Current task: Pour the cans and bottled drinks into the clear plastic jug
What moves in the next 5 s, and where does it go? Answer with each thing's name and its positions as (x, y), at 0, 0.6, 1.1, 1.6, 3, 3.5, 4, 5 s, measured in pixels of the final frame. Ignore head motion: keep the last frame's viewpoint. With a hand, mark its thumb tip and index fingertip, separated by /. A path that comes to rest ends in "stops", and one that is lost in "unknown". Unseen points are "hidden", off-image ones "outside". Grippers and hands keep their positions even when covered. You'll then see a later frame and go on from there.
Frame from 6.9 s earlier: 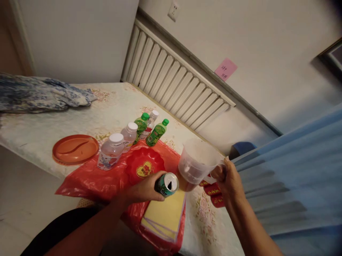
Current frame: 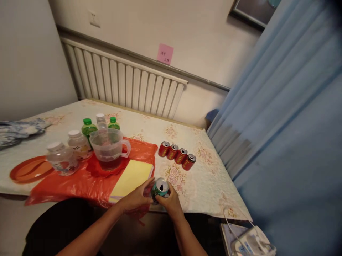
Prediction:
green drink can: (160, 189) (196, 175) (198, 170) stops
left hand: (152, 200)/(155, 178) (140, 178)/(140, 171) stops
right hand: (157, 196)/(161, 182) (193, 176)/(199, 170) (196, 170)/(201, 166) stops

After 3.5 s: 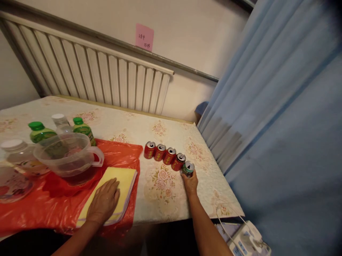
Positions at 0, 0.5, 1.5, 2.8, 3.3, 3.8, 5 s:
clear plastic bottle with printed label: (13, 184) (13, 184) (13, 184) (13, 184) (8, 184) hidden (102, 200)
white bottle cap: outside outside outside outside outside hidden (90, 191)
left hand: (118, 190)/(119, 182) (118, 190)/(119, 182) (119, 191)/(119, 182) (69, 206)/(71, 203) (5, 193)/outside unknown
right hand: (183, 173)/(191, 166) (184, 173)/(190, 167) (183, 173)/(190, 167) (177, 195)/(180, 190) (176, 196)/(178, 192) (176, 196)/(178, 192) (118, 208)/(125, 188)

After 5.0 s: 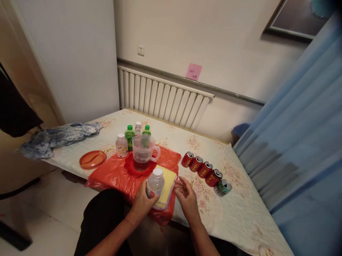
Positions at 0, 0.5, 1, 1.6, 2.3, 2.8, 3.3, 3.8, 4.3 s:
clear plastic jug: (143, 152) (143, 152) (143, 152) (143, 152) (143, 152) (143, 152) (140, 151) (152, 144) (182, 165)
clear plastic bottle with printed label: (155, 185) (160, 199) (159, 199) (156, 182) (157, 182) (155, 184) (156, 188) (155, 189) (158, 187)
white bottle cap: (158, 172) (168, 188) (175, 179) (177, 183) (171, 178) stops
left hand: (156, 194)/(150, 181) (158, 209)/(158, 192) (156, 208)/(155, 191) (157, 189)/(152, 177) (158, 190)/(153, 177) (154, 192)/(150, 179) (153, 197)/(150, 182) (151, 199)/(147, 182) (153, 200)/(150, 183)
right hand: (176, 189)/(179, 178) (165, 194)/(165, 183) (176, 178)/(175, 177) (177, 181)/(176, 183) (170, 176)/(170, 175) (160, 154)/(161, 151) (150, 146)/(153, 153) (164, 133)/(168, 141) (194, 150)/(200, 160)

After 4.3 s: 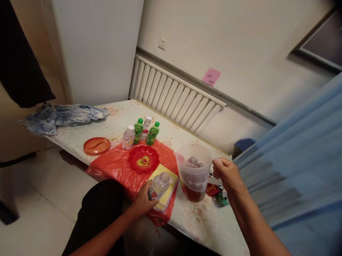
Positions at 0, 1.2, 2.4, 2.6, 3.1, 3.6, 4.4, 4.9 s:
clear plastic jug: (194, 171) (209, 201) (210, 201) (209, 200) (210, 201) (209, 200) (206, 198) (203, 197)
clear plastic bottle with printed label: (159, 186) (166, 192) (168, 195) (168, 195) (168, 196) (167, 197) stops
left hand: (155, 199)/(153, 181) (160, 204)/(161, 186) (161, 206)/(162, 188) stops
right hand: (212, 159)/(217, 171) (221, 186)/(231, 195) (218, 187)/(229, 195) (217, 187)/(229, 194) (217, 187)/(229, 194) (215, 187)/(227, 194) (212, 185)/(223, 192) (210, 184)/(217, 191)

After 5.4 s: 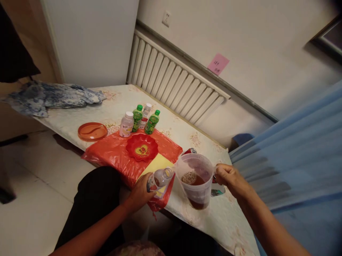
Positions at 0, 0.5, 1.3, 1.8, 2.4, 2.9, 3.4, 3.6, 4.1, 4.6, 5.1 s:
clear plastic jug: (194, 179) (168, 138) (147, 136) stops
clear plastic bottle with printed label: (159, 180) (151, 180) (148, 180) (152, 175) (163, 169) (166, 172) (165, 173) (165, 173) (165, 173) (166, 172) (173, 171)
white bottle cap: (169, 169) (169, 169) (169, 169) (169, 169) (181, 167) (182, 163) (178, 165) (177, 166) (176, 166) (177, 164) (181, 161)
left hand: (152, 191)/(153, 174) (148, 191)/(147, 173) (145, 190)/(143, 174) (150, 187)/(147, 171) (162, 179)/(161, 166) (164, 182)/(162, 169) (163, 182)/(163, 169) (163, 182)/(163, 169) (163, 182)/(163, 168) (164, 182)/(163, 168) (171, 182)/(169, 167)
right hand: (215, 167)/(221, 179) (189, 133)/(189, 142) (165, 136)/(161, 141) (168, 173)/(169, 165) (181, 170)/(179, 164) (185, 168)/(178, 160) (179, 168)/(172, 163) (179, 168)/(171, 165) (179, 168)/(172, 169) (177, 167)/(171, 160) (181, 177)/(184, 159)

